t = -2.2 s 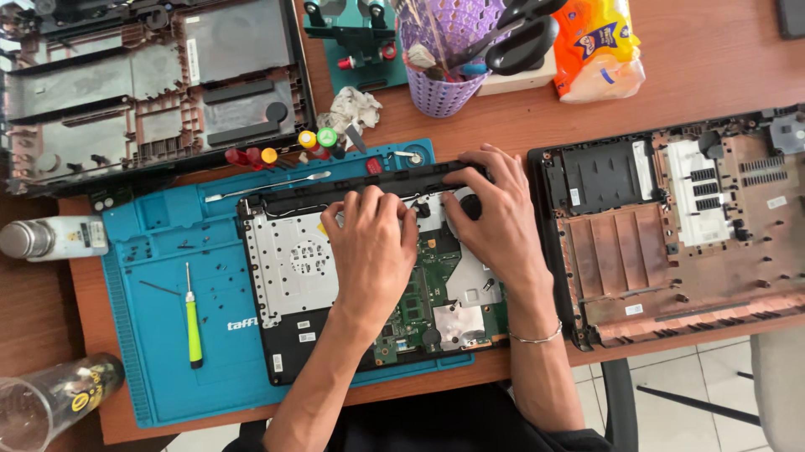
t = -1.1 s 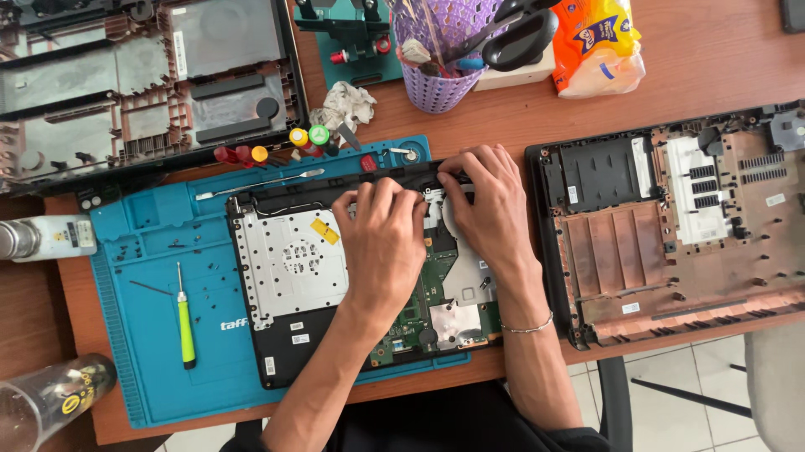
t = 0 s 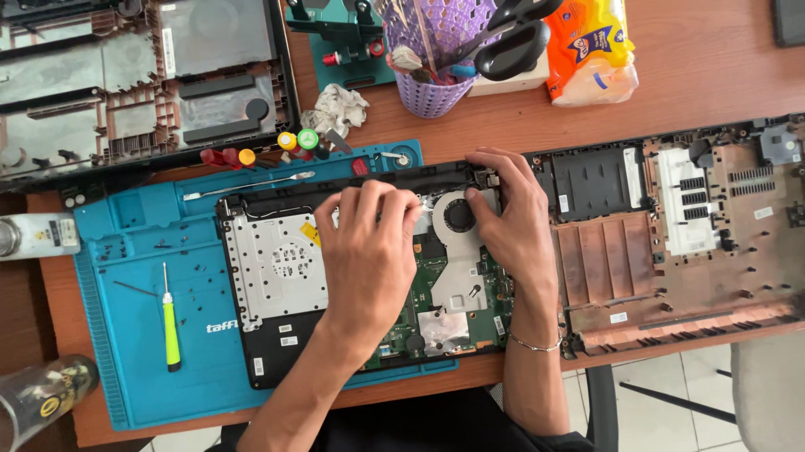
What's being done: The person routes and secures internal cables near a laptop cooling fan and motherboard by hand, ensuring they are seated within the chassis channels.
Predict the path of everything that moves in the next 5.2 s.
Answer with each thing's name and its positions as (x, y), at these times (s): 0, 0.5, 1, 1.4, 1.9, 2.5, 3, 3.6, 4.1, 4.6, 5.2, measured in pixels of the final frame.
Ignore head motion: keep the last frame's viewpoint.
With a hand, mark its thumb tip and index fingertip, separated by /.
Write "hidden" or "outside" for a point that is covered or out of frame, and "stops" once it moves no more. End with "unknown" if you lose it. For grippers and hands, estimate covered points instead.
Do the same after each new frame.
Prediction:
open laptop with exposed motherboard: (367, 274) (366, 276) (366, 278) (366, 278) (366, 278) (366, 278) (366, 278) (366, 278) (364, 275) (369, 278) (399, 271)
black display cable with connector: (430, 198) (469, 202) (507, 163) (500, 164) (439, 185) (425, 191) (431, 189) (446, 187) (447, 186) (440, 188) (422, 208)
left hand: (418, 210)/(409, 208) (423, 206)/(425, 213) (426, 203)/(450, 190) (411, 202)/(442, 181) (387, 211)/(398, 195) (384, 203)/(406, 181) (385, 234)/(404, 206) (415, 219)/(428, 187) (413, 217)/(426, 187) (411, 213)/(427, 189) (224, 289)/(230, 267)
right hand: (470, 194)/(471, 154) (470, 197)/(474, 177) (479, 179)/(486, 175) (474, 177)/(481, 169) (458, 189)/(466, 171) (458, 191)/(460, 181) (458, 189)/(442, 171) (481, 197)/(464, 184) (489, 196)/(462, 178) (469, 181)/(482, 147) (502, 183)/(516, 147)

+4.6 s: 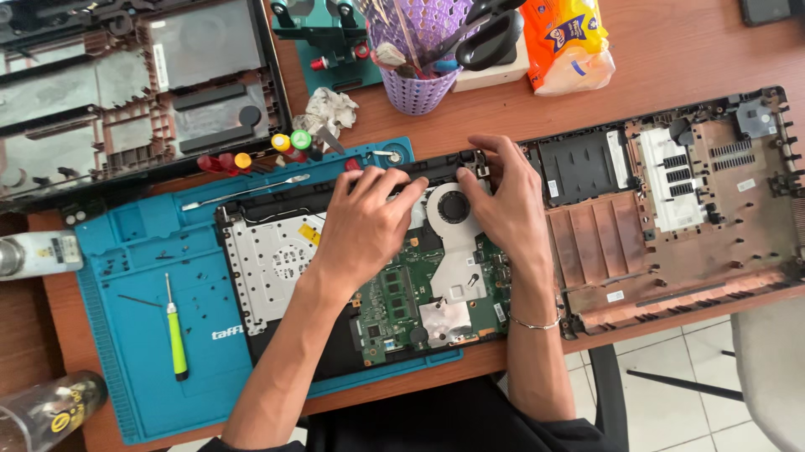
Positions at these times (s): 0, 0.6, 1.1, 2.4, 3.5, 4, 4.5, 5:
open laptop with exposed motherboard: (369, 271) (398, 263) (386, 268) (331, 282) (329, 263) (329, 260) (324, 251) (326, 248)
black display cable with connector: (434, 181) (418, 201) (418, 201) (418, 201) hidden hidden hidden hidden
left hand: (407, 205)/(422, 181) (227, 288)/(232, 266) (243, 315)/(238, 291) (287, 259)/(288, 245) (380, 206)/(390, 172) (386, 206)/(396, 175) (398, 205)/(400, 178) (384, 203)/(400, 174)
right hand: (462, 171)/(473, 138) (494, 172)/(506, 137) (489, 187)/(498, 145) (417, 176)/(417, 153) (426, 168)/(418, 140) (418, 166)/(418, 138) (398, 148)/(402, 112) (403, 139)/(397, 101)

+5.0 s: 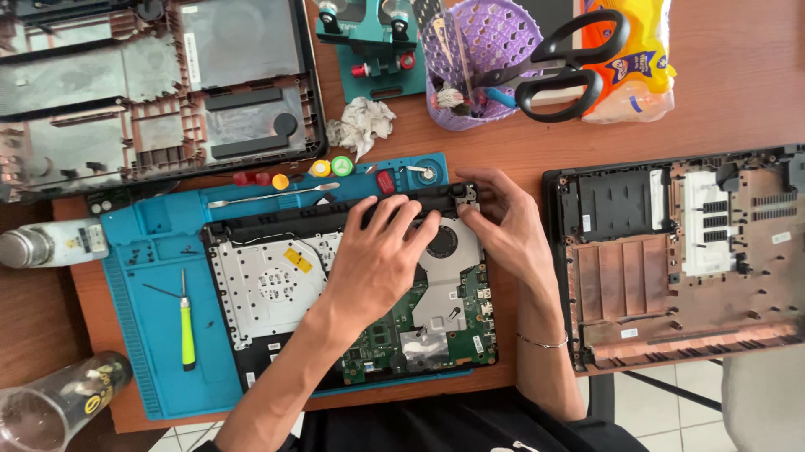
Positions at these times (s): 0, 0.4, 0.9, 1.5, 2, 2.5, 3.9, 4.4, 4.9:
black display cable with connector: hidden hidden hidden (407, 219) (413, 217) (426, 218) hidden hidden (413, 217)
left hand: (411, 242)/(431, 215) (429, 243)/(435, 214) (403, 238)/(416, 206) (383, 233)/(395, 214) (372, 245)/(401, 213) (397, 245)/(409, 221) (407, 233)/(422, 216) (417, 233)/(418, 227) (386, 227)/(405, 212)
right hand: (442, 189)/(438, 145) (450, 203)/(447, 159) (443, 200)/(448, 152) (427, 202)/(439, 161) (425, 202)/(440, 163) (424, 201)/(440, 162) (433, 202)/(446, 158) (442, 200)/(445, 159) (441, 202)/(446, 157)

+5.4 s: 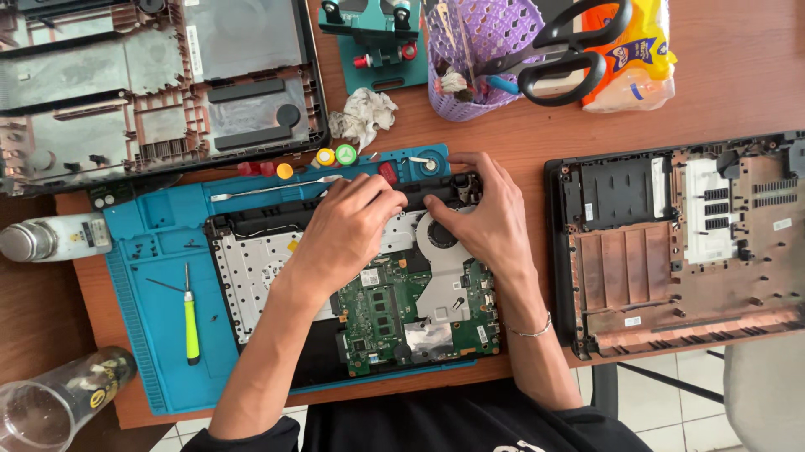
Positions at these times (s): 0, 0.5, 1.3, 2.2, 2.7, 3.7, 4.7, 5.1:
black display cable with connector: (410, 208) (414, 208) (417, 209) (415, 209) (417, 212) (394, 214) (387, 215) (393, 224)
left hand: (393, 214)/(397, 206) (384, 222)/(397, 211) (393, 220)/(405, 206) (391, 226)/(400, 209) (405, 223)/(408, 218) (383, 222)/(384, 212) (370, 233)/(377, 216) (391, 247)/(393, 231)
right hand: (418, 192)/(445, 146) (413, 194)/(441, 147) (414, 193)/(441, 149) (417, 195)/(443, 147) (413, 197)/(443, 147) (417, 196)/(442, 150) (422, 207)/(448, 166) (422, 207)/(447, 166)

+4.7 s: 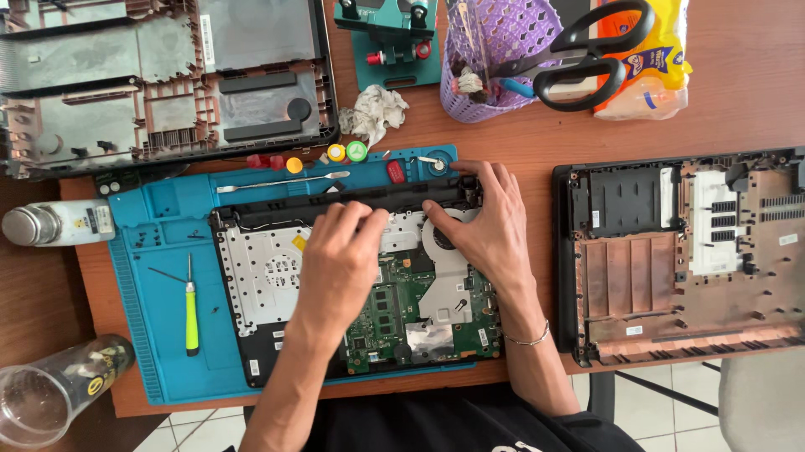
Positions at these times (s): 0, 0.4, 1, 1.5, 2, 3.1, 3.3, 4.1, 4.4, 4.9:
black display cable with connector: (394, 213) (399, 223) (395, 222) (400, 223) (406, 223) (405, 234) (403, 239) (401, 237) (393, 233) (388, 234)
left hand: (376, 231)/(383, 214) (396, 246)/(398, 230) (393, 237)/(386, 219) (398, 236)/(397, 219) (410, 236)/(403, 219) (393, 240)/(399, 221) (383, 250)/(386, 235) (407, 265)/(392, 245) (385, 259)/(377, 246) (372, 250)/(371, 244)
right hand: (429, 207)/(456, 167) (428, 207)/(455, 167) (426, 206)/(457, 164) (427, 206)/(456, 165) (419, 209)/(455, 163) (416, 207)/(455, 161) (417, 207)/(454, 162) (423, 235)/(403, 217) (421, 240)/(405, 235) (418, 240)/(405, 237)

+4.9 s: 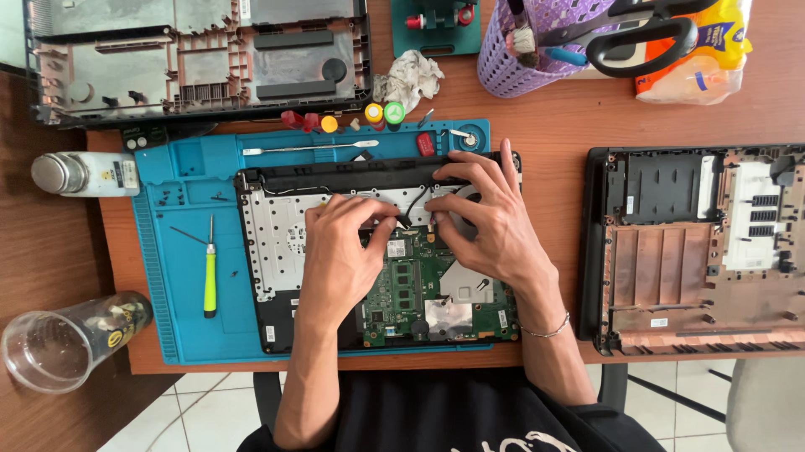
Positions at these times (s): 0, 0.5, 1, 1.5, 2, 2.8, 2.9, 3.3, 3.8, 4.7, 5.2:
left hand: (395, 223)/(395, 217) (397, 223)/(397, 218) (404, 225)/(401, 219) (401, 225)/(397, 220) (393, 216)/(389, 212) (401, 226)/(397, 226) (402, 227)/(396, 227) (399, 228)/(397, 226) (412, 237)/(401, 223) (406, 232)/(402, 223) (405, 231)/(400, 229)
right hand: (443, 217)/(430, 212) (433, 227)/(428, 215) (428, 238)/(425, 226) (427, 236)/(426, 226) (462, 238)/(435, 228) (442, 238)/(428, 229) (440, 238)/(428, 229) (431, 237)/(427, 226) stops

